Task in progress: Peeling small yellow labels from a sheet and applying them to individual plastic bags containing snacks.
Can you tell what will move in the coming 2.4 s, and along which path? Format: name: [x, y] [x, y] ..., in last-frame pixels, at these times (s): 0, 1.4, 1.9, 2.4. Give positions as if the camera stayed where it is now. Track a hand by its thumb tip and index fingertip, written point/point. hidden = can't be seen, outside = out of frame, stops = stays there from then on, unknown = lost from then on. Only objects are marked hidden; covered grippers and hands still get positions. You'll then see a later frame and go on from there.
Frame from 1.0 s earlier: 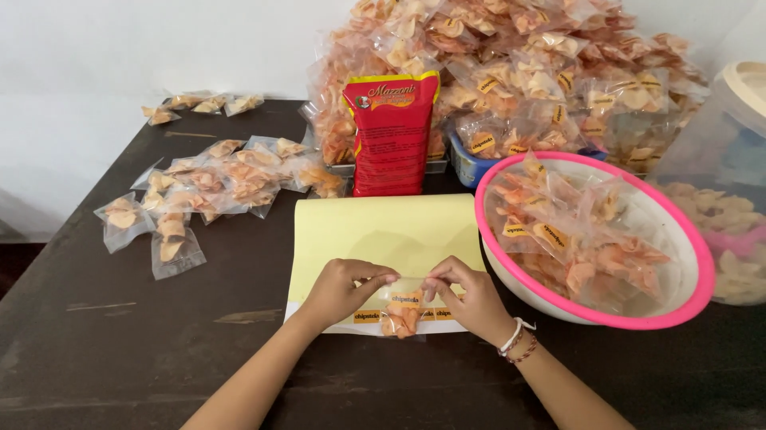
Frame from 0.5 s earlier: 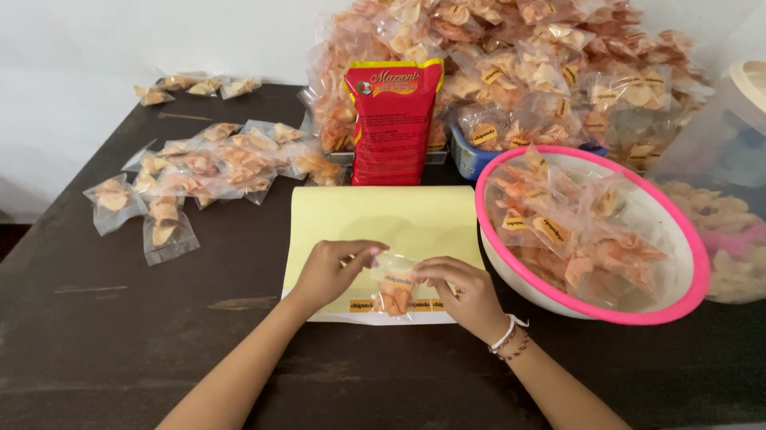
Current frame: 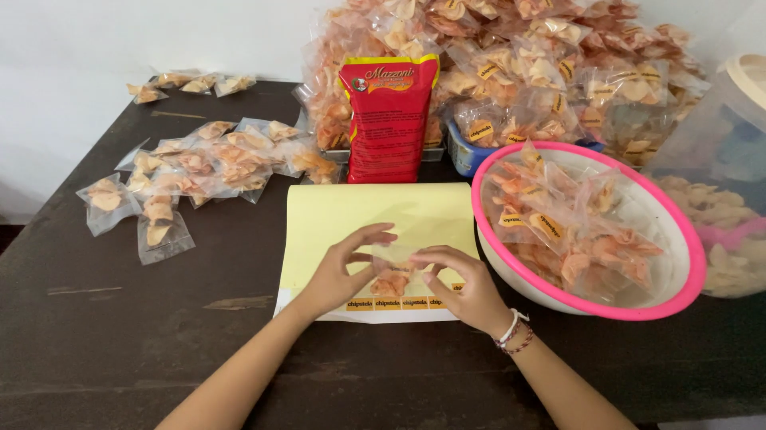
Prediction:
small clear snack bag with yellow label: [393, 272] [398, 289] [399, 283] [401, 283]
left hand: [390, 261]/[395, 224] [399, 268]/[404, 248] [397, 263]/[401, 252] [395, 255]/[403, 255]
right hand: [425, 273]/[409, 257] [422, 261]/[418, 245] [425, 256]/[421, 254] [424, 260]/[421, 256]

